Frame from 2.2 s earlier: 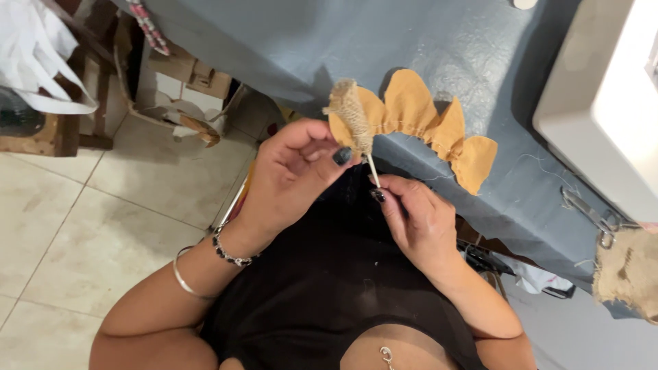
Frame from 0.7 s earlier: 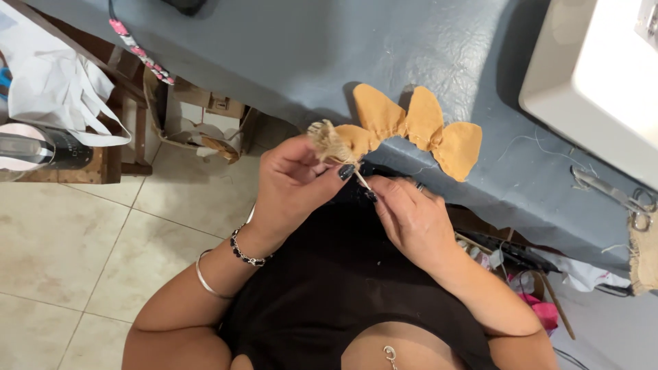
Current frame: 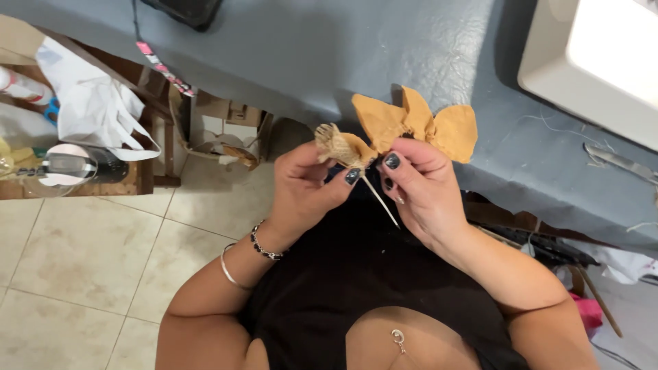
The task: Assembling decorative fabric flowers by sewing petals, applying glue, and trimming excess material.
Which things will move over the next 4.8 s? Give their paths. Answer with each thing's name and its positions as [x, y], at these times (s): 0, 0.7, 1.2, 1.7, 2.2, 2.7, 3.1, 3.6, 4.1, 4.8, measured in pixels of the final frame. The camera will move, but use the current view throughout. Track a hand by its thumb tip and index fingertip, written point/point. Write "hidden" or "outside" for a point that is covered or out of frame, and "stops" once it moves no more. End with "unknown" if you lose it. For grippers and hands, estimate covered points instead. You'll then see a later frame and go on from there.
orange fabric flower with burlap center on a skewer: [365, 144] [369, 132] [372, 132] [477, 91] [477, 13] [493, 6] [500, 27] [499, 36] [506, 41] [554, 74]
left hand: [354, 173]/[347, 148] [361, 157]/[350, 144] [365, 165]/[351, 145] [447, 111]/[469, 97] [474, 10]/[469, 1] [466, 1]/outside [489, 31]/[482, 12] [493, 56]/[484, 31] [493, 53]/[469, 26] [512, 120]/[530, 51]
right hand: [387, 157]/[384, 143] [381, 163]/[376, 147] [411, 189]/[399, 171] outside/[407, 64] [496, 41]/[473, 20] outside outside/[500, 45] outside/[497, 42] [538, 13]/[538, 54] [521, 90]/[504, 78]

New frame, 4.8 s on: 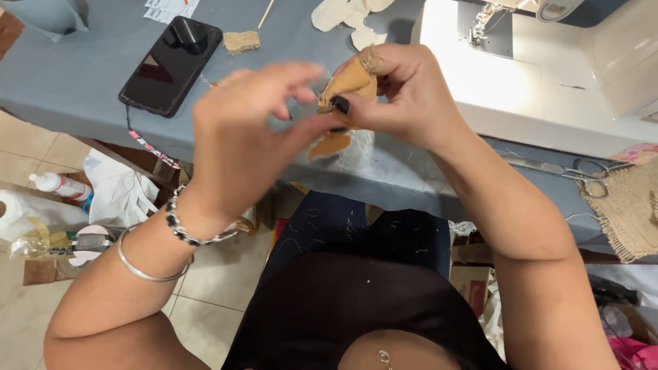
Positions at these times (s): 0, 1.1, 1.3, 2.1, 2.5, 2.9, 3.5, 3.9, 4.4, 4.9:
orange fabric flower with burlap center on a skewer: [350, 88] [328, 86] [313, 76] [316, 83] [320, 97] [310, 101] [320, 106] [317, 105] [305, 103] [306, 99]
left hand: [342, 121]/[318, 77] [311, 105]/[320, 112] [295, 92]/[306, 88] [299, 116]/[300, 96] [310, 128]/[305, 112] [306, 132]/[297, 118] [313, 136]/[302, 128] [310, 134]/[305, 123] [298, 124]/[295, 120] [297, 126]/[297, 120]
right hand: [332, 100]/[329, 97] [339, 114]/[315, 87] [327, 115]/[329, 105] [322, 87]/[326, 93] [324, 98]/[328, 98] [324, 110]/[313, 107] [316, 131]/[318, 113] [318, 127]/[313, 103] [323, 125]/[316, 109] [322, 116]/[315, 103]

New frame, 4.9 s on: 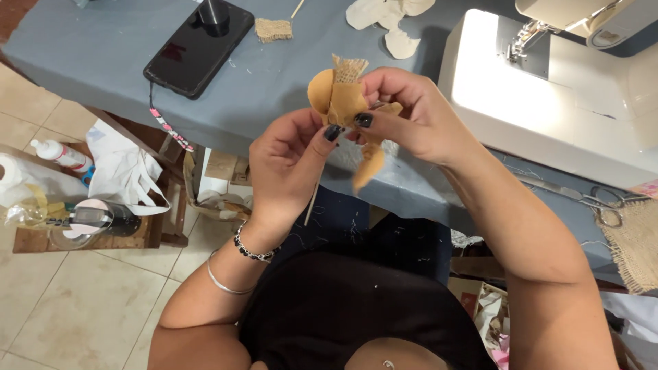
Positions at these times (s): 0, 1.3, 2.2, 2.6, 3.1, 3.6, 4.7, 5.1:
orange fabric flower with burlap center on a skewer: [343, 101] [337, 101] [353, 120] [352, 115] [355, 118] [347, 126] [375, 182] [383, 197]
left hand: [332, 128]/[331, 121] [334, 128]/[327, 121] [328, 140]/[321, 129] [334, 132]/[329, 133] [328, 141]/[317, 121] [328, 149]/[329, 138] [360, 191]/[360, 187] [365, 204]/[363, 201]
right hand: [357, 121]/[352, 106] [349, 119]/[348, 105] [362, 109]/[356, 124] [342, 144]/[354, 126] [348, 139]/[357, 134] [353, 151]/[348, 140] [395, 191]/[398, 184] [394, 194]/[395, 197]

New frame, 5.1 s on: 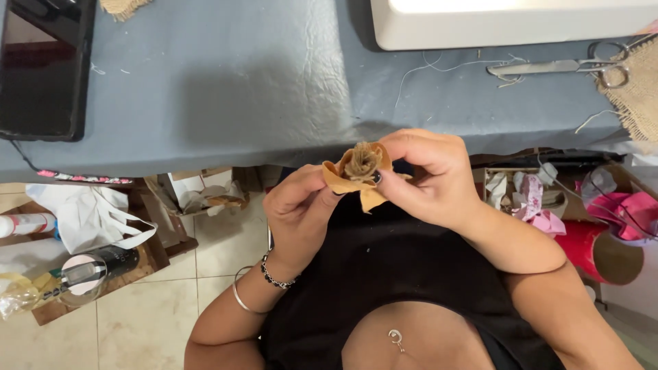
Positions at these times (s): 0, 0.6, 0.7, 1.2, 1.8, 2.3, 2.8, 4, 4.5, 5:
orange fabric flower with burlap center on a skewer: [358, 173] [365, 173] [369, 174] [356, 164] [348, 162] [352, 166] [352, 167] [368, 187] [353, 167] [349, 164]
left hand: [341, 186]/[337, 183] [346, 189]/[340, 178] [348, 189]/[337, 175] [337, 182]/[331, 172] [337, 184]/[330, 174] [341, 184]/[330, 169] [341, 176]/[333, 172] [353, 208]/[344, 183] [336, 185]/[332, 168] [332, 179]/[325, 161]
right hand: [369, 168]/[371, 170] [361, 213]/[358, 167] [356, 200]/[359, 169] [374, 191]/[367, 161] [364, 162]/[369, 150] [367, 162]/[360, 150] [355, 201]/[357, 157] [368, 193]/[367, 174] [376, 191]/[373, 157] [368, 178]/[375, 168]

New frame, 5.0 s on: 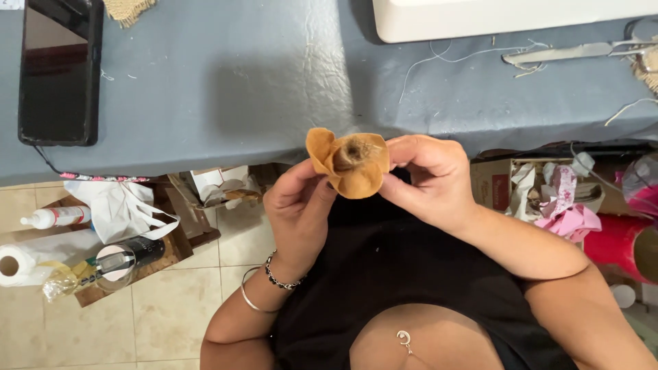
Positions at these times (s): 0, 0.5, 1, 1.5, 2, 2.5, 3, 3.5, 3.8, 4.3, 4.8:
orange fabric flower with burlap center on a skewer: [350, 162] [360, 160] [361, 159] [340, 152] [368, 174] [372, 202] [360, 233] [373, 221] [370, 213] [362, 209] [364, 218]
left hand: [333, 178]/[325, 159] [336, 178]/[326, 159] [338, 177]/[333, 159] [329, 175]/[325, 158] [348, 187]/[343, 181] [356, 206]/[351, 194] [353, 224]/[359, 208] [360, 214]/[362, 196] [352, 205]/[353, 190] [348, 206]/[349, 188] [355, 212]/[355, 195]
right hand: [369, 177]/[376, 166] [378, 180]/[386, 146] [372, 176]/[396, 154] [373, 183]/[380, 160] [372, 172]/[395, 144] [375, 199]/[387, 176] [385, 209]/[375, 194] [408, 193]/[399, 193] [399, 246]/[400, 216] [394, 208]/[403, 203] [390, 197]/[394, 189]

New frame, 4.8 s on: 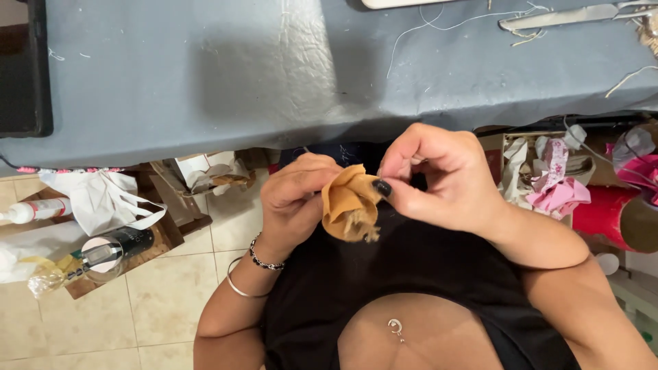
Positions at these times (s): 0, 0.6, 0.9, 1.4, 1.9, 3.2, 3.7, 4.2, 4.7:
orange fabric flower with burlap center on a skewer: [352, 203] [351, 186] [355, 186] [351, 173] [361, 182] [336, 252] [259, 144] [227, 78] [362, 103]
metal scissors: [592, 12] [592, 12] [592, 12] [592, 12] [592, 12] [592, 12] [566, 23] [628, 41] [497, 139]
left hand: [342, 198]/[342, 180] [341, 186]/[349, 173] [345, 188]/[352, 173] [341, 183]/[346, 168] [349, 187]/[356, 172] [300, 237]/[334, 197] [202, 109]/[245, 86] [203, 71]/[232, 33] [346, 57]/[377, 37]
right hand: [379, 181]/[383, 172] [397, 181]/[377, 172] [385, 179]/[373, 169] [440, 142]/[448, 119] [401, 145]/[399, 144] outside [626, 29]/outside [551, 152]/[574, 79] [500, 203]/[534, 122]

